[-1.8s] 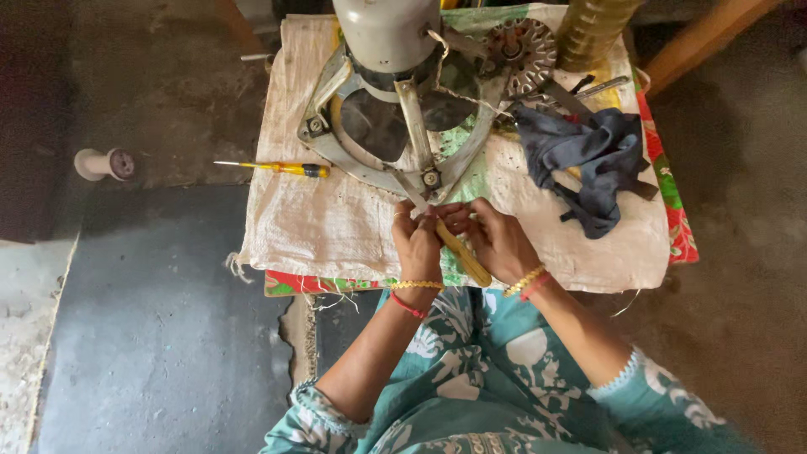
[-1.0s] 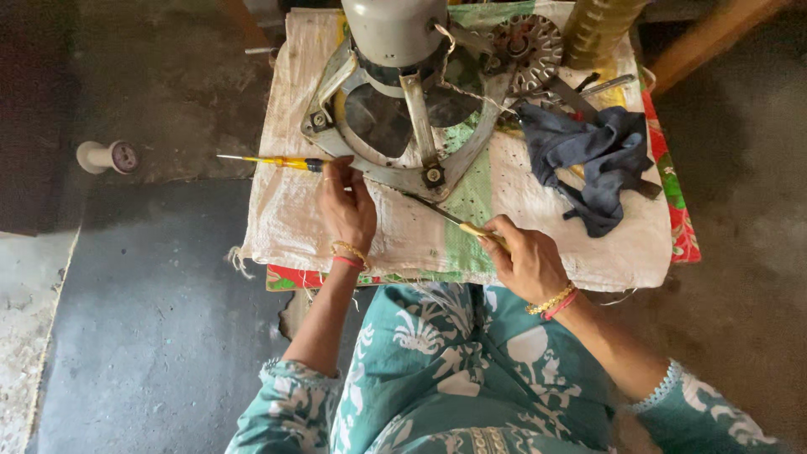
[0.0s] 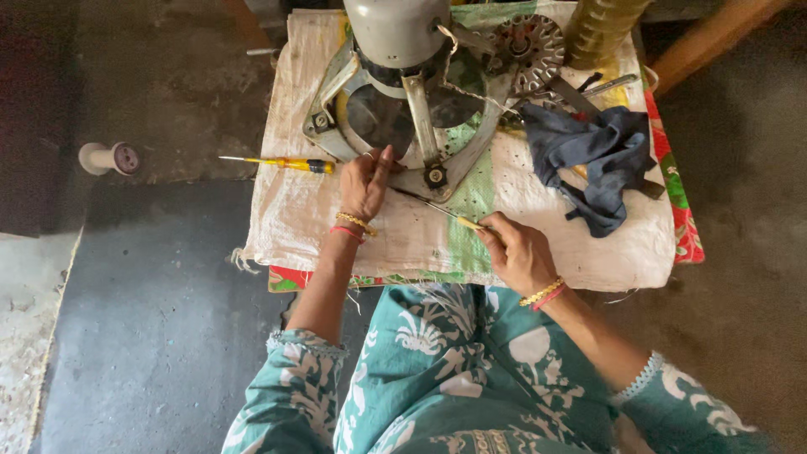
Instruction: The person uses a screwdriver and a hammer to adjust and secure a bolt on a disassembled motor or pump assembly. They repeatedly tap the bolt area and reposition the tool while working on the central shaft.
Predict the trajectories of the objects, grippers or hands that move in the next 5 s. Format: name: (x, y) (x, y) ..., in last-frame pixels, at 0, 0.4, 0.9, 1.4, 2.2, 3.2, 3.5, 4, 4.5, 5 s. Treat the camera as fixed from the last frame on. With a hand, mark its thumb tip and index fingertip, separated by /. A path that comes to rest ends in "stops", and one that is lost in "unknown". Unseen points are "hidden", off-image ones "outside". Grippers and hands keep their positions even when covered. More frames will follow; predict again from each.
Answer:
knife with yellow handle: (454, 216) (436, 221) (573, 159) (587, 176) (526, 204) (622, 128) (564, 150) (564, 150) (554, 137) (562, 164)
dark blue cloth rag: (591, 160) (591, 160) (591, 160) (599, 145) (566, 170) (556, 183) (584, 163) (566, 179) (542, 193) (542, 193)
left hand: (392, 149)/(396, 161) (382, 137)/(397, 161) (460, 192)/(457, 173) (549, 161)/(534, 149) (496, 178)/(490, 158) (519, 178)/(515, 178) (499, 177)/(515, 167) (466, 180)/(464, 165) (405, 149)/(374, 122) (405, 151)/(373, 121)
right hand: (479, 230)/(481, 227) (455, 228)/(460, 227) (589, 180)/(588, 191) (590, 197)/(590, 187) (521, 221)/(529, 230) (601, 160)/(612, 158) (517, 200)/(533, 156) (520, 162)/(532, 148) (528, 162)/(546, 143) (537, 165)/(544, 156)

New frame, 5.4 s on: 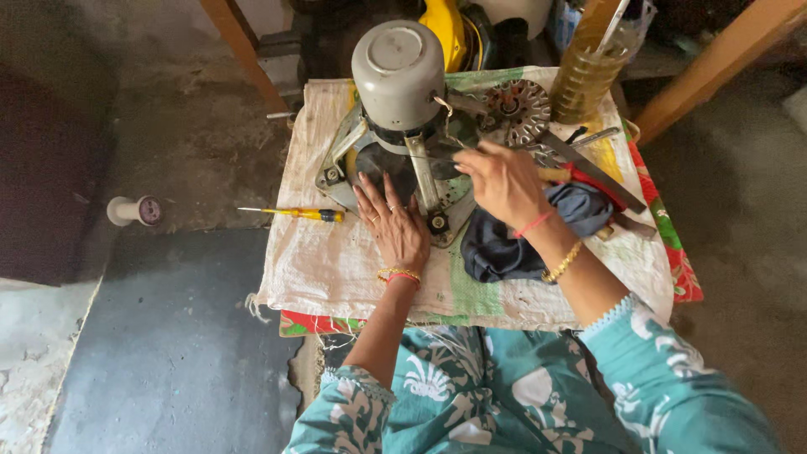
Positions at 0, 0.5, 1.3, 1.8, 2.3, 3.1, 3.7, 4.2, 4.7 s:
knife with yellow handle: (511, 163) (511, 157) (490, 186) (488, 169) (487, 160) (486, 184) (485, 166) (496, 142) (493, 138)
right hand: (466, 166)/(461, 159) (468, 168)/(461, 163) (463, 193)/(452, 187) (463, 179)/(454, 174) (461, 176)/(452, 172) (458, 194)/(449, 190) (431, 170)/(447, 173) (438, 155)/(456, 159) (446, 148)/(461, 152)

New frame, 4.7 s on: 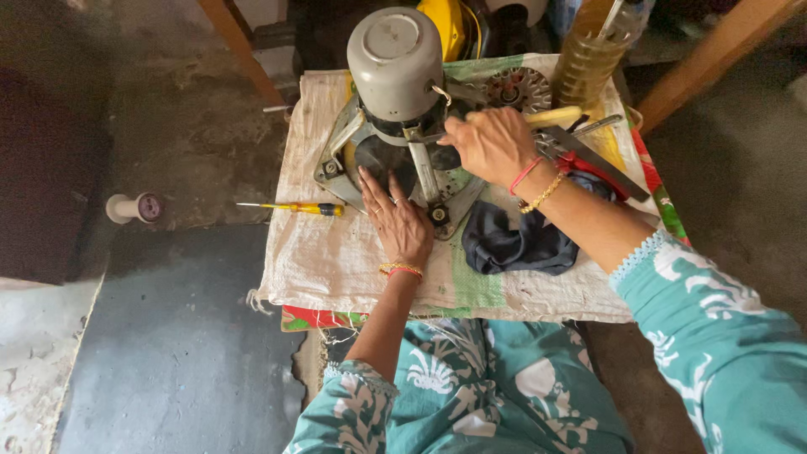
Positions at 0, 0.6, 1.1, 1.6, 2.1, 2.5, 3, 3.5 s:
knife with yellow handle: (498, 127) (503, 173) (503, 173) (485, 170) (485, 176) (487, 174) (490, 180) (497, 192)
right hand: (448, 139)/(463, 142) (451, 180)/(472, 181) (452, 181)/(471, 183) (456, 168)/(451, 162) (458, 175)/(450, 169) (456, 181)/(446, 173) (458, 180)/(447, 175) (466, 203)/(453, 197)

